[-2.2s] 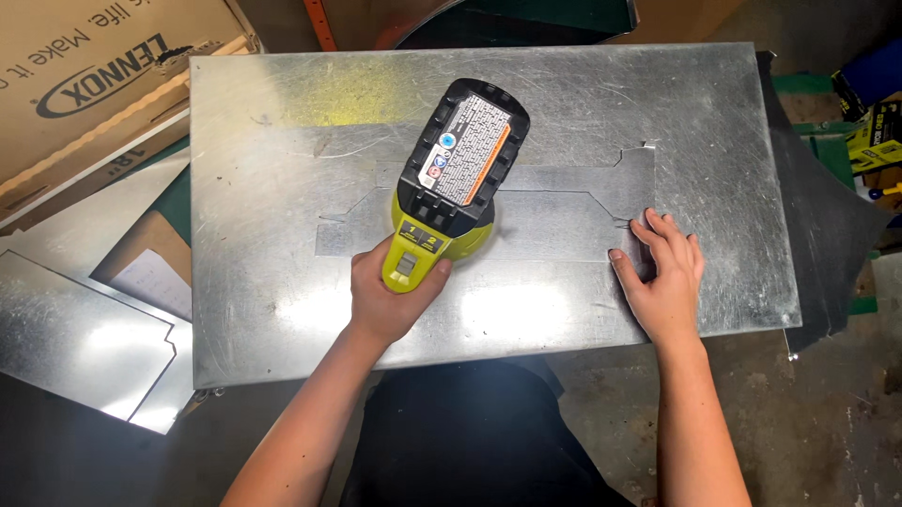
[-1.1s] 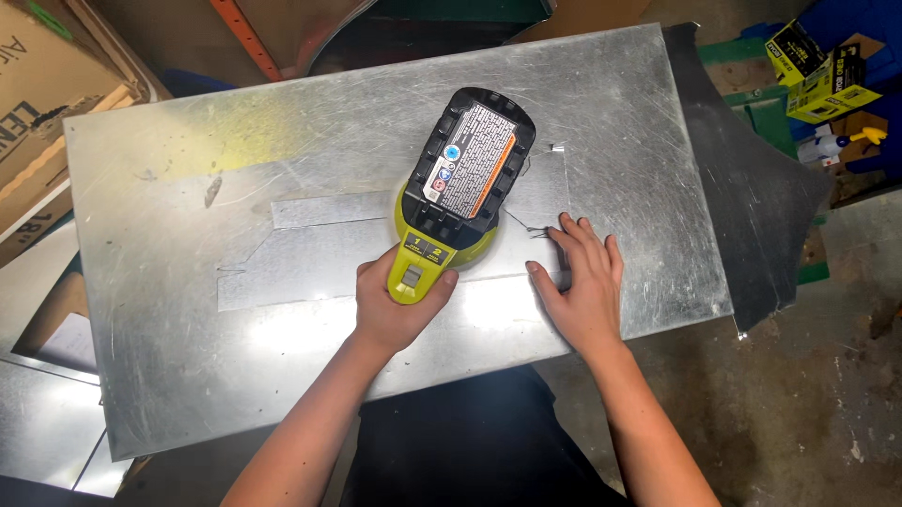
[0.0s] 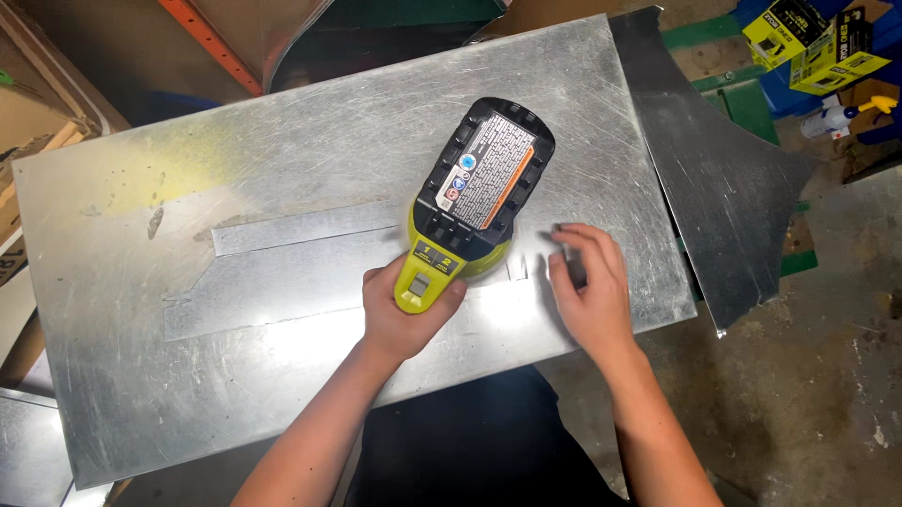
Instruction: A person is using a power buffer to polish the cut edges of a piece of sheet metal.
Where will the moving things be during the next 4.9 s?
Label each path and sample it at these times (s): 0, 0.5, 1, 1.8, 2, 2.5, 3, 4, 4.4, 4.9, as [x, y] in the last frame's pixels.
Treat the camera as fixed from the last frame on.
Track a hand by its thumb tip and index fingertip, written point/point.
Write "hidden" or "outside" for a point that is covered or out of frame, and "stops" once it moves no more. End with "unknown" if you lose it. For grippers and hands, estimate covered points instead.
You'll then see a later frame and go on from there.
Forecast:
green and black cordless power buffer: [464, 211] [481, 181] [474, 204] [410, 252] [376, 262] [280, 270] [197, 284] [176, 282] [239, 255] [297, 239]
notched cut sheet metal piece: [355, 266] [369, 260] [366, 260] [335, 266] [310, 273] [358, 263] [308, 275] [308, 272] [323, 266] [264, 274]
left hand: [464, 275]/[443, 288] [483, 249]/[463, 265] [482, 274]/[458, 290] [413, 320]/[398, 331] [384, 328]/[366, 342] [298, 338]/[278, 356] [221, 351]/[203, 374] [207, 350]/[190, 374] [257, 324]/[239, 346] [311, 308]/[295, 323]
right hand: [553, 258]/[551, 236] [508, 148]/[515, 150] [508, 152]/[521, 163] [500, 186]/[511, 146] [476, 271]/[489, 232] [463, 284]/[480, 242] [461, 283]/[475, 244] [459, 281]/[477, 242] [451, 288]/[476, 238] [453, 284]/[477, 235]

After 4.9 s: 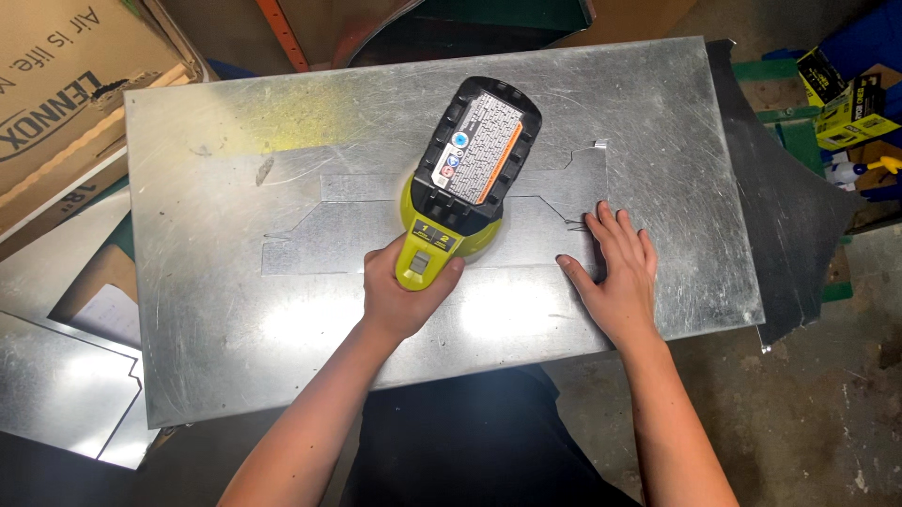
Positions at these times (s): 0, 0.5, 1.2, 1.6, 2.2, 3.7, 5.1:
green and black cordless power buffer: [459, 187] [519, 185] [607, 173] [635, 157] [622, 177] [410, 206] [278, 232]
notched cut sheet metal piece: [399, 223] [436, 220] [477, 217] [490, 214] [492, 219] [470, 220] [432, 229]
left hand: [462, 254]/[442, 268] [516, 249]/[493, 260] [601, 236]/[577, 241] [628, 220]/[606, 227] [617, 240]/[593, 250] [416, 274]/[400, 287] [307, 299]/[287, 326]
right hand: [557, 260]/[585, 217] [560, 258]/[595, 218] [605, 268]/[626, 227] [612, 266]/[634, 230] [624, 265]/[638, 234] [611, 267]/[608, 236] [617, 267]/[605, 240]

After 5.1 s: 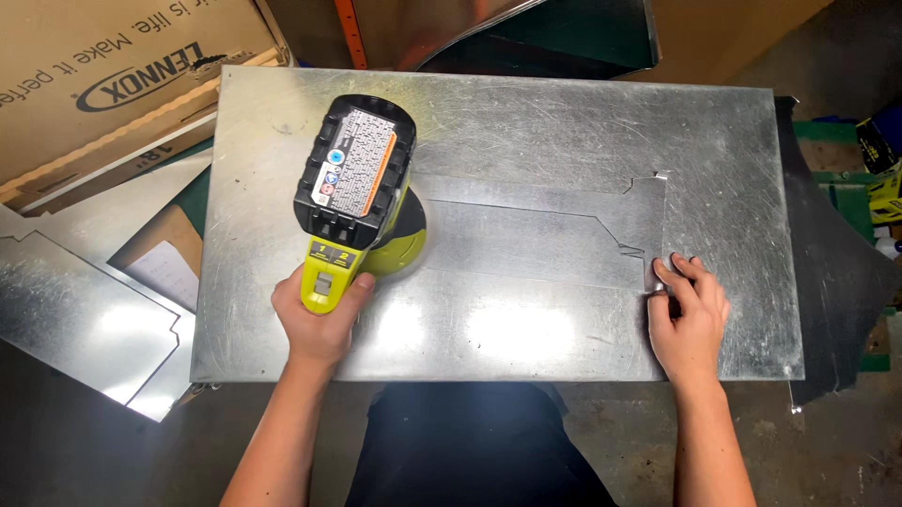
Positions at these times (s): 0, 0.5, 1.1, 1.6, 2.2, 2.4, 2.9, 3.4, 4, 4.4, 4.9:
green and black cordless power buffer: [355, 207] [426, 192] [542, 201] [619, 203] [692, 219] [700, 227] [657, 201] [570, 179] [452, 176] [382, 180] [397, 182]
notched cut sheet metal piece: [490, 230] [500, 229] [453, 218] [495, 222] [513, 225] [513, 224] [512, 222] [472, 214] [511, 224] [503, 225] [502, 227]
left hand: [370, 275]/[346, 297] [430, 261]/[405, 281] [536, 264]/[510, 275] [609, 264]/[583, 272] [680, 280]/[651, 281] [683, 286]/[657, 287] [652, 264]/[623, 269] [561, 244]/[538, 254] [453, 242]/[430, 259] [392, 251]/[369, 274] [405, 253]/[382, 273]
right hand: [663, 296]/[655, 268] [662, 295]/[655, 266] [659, 293]/[656, 263] [667, 291]/[659, 261] [679, 293]/[689, 257] [679, 293]/[690, 262] [673, 281]/[684, 256] [670, 278]/[676, 261] [666, 280]/[670, 262] stops

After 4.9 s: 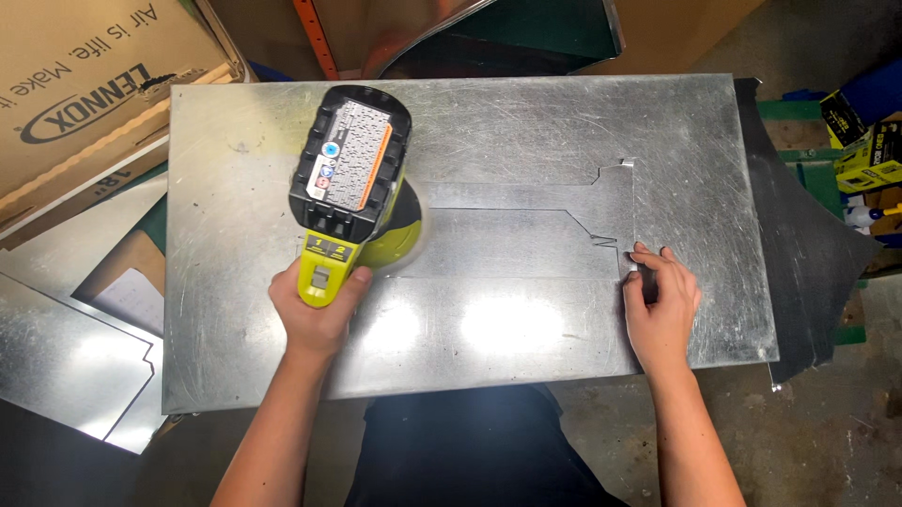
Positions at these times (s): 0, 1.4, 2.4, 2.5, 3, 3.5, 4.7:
green and black cordless power buffer: [351, 197] [625, 170] [663, 197] [663, 208] [621, 221] [513, 216] [314, 219]
notched cut sheet metal piece: [469, 231] [473, 233] [484, 234] [484, 236] [478, 236] [430, 236] [464, 232]
left hand: [365, 269]/[343, 291] [612, 229]/[585, 238] [646, 258]/[622, 261] [645, 268]/[622, 271] [608, 282]/[581, 287] [505, 279]/[483, 291] [329, 295]/[307, 315]
right hand: [636, 277]/[632, 261] [646, 270]/[651, 252] [650, 277]/[664, 278] [650, 277]/[664, 279] [647, 272]/[643, 264] [638, 276]/[637, 270] [645, 286]/[627, 269]

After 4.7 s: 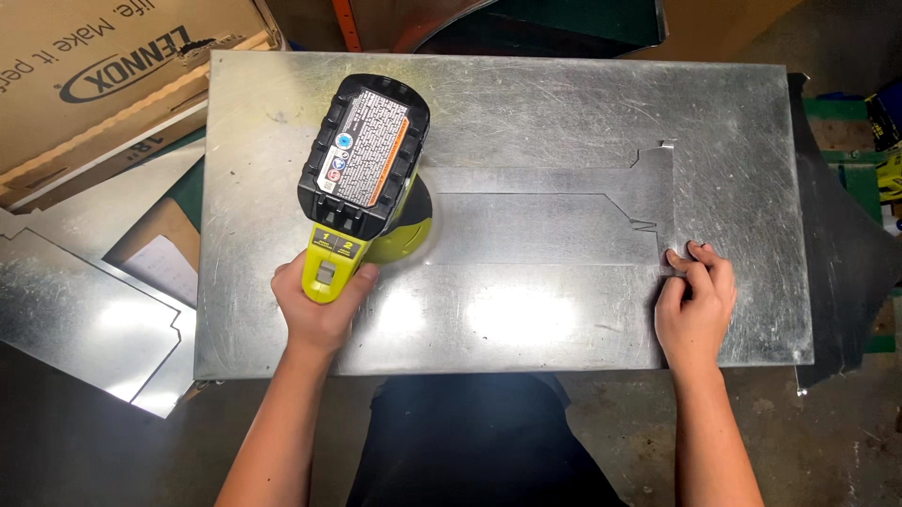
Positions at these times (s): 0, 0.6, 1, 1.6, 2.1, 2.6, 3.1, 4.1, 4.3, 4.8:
green and black cordless power buffer: [361, 190] [427, 178] [454, 156] [562, 189] [642, 188] [713, 164] [713, 161] [684, 197] [674, 207] [598, 173]
notched cut sheet metal piece: [499, 215] [500, 218] [505, 216] [454, 223] [497, 216] [512, 218] [499, 208] [501, 206] [502, 204] [480, 202]
left hand: [372, 268]/[348, 288] [431, 253]/[407, 267] [447, 230]/[423, 240] [539, 254]/[523, 255] [620, 252]/[602, 253] [683, 226]/[662, 225] [683, 222]/[658, 225] [657, 261]/[644, 256] [651, 270]/[640, 264] [585, 242]/[568, 241]
right hand: [685, 279]/[667, 261] [685, 277]/[667, 261] [684, 276]/[669, 259] [685, 278]/[669, 257] [690, 280]/[669, 257] [692, 280]/[674, 251] [720, 151]/[723, 142] [674, 150]/[685, 152] [672, 141]/[680, 150] [660, 141]/[665, 143]

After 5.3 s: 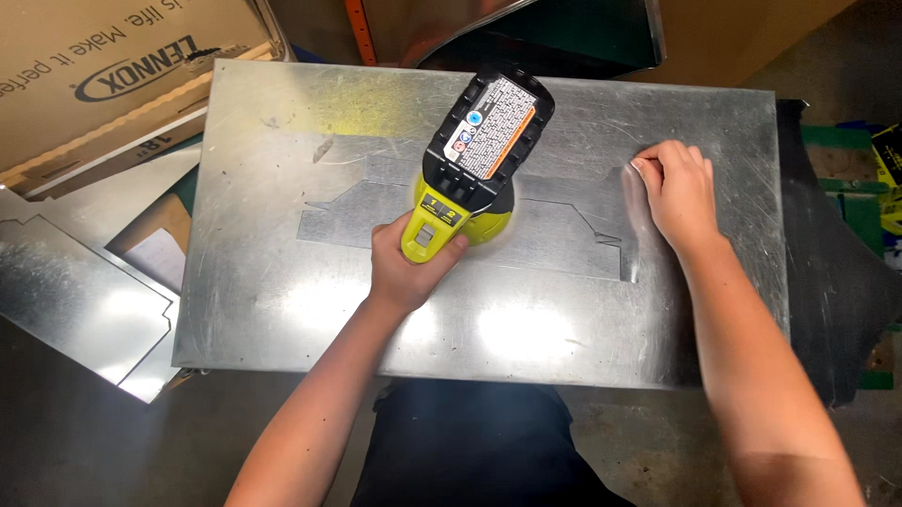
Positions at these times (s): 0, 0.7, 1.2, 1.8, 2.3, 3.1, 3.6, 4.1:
green and black cordless power buffer: [469, 169] [392, 178] [339, 179] [408, 174] [468, 168] [545, 174] [616, 171] [654, 171]
notched cut sheet metal piece: [482, 248] [474, 220] [474, 218] [480, 218] [512, 221] [450, 214] [465, 219] [481, 219]
left hand: [468, 235]/[446, 246] [390, 243]/[363, 263] [341, 255]/[320, 262] [401, 240]/[372, 258] [453, 232]/[424, 249] [527, 236]/[501, 250] [593, 233]/[569, 240] [624, 233]/[601, 237]
right hand: [636, 161]/[642, 164] [627, 160]/[638, 160] [631, 159]/[637, 164] [627, 158]/[641, 162] [634, 163]/[647, 158] [645, 172]/[658, 159] [648, 176]/[658, 163] [648, 174]/[663, 170]

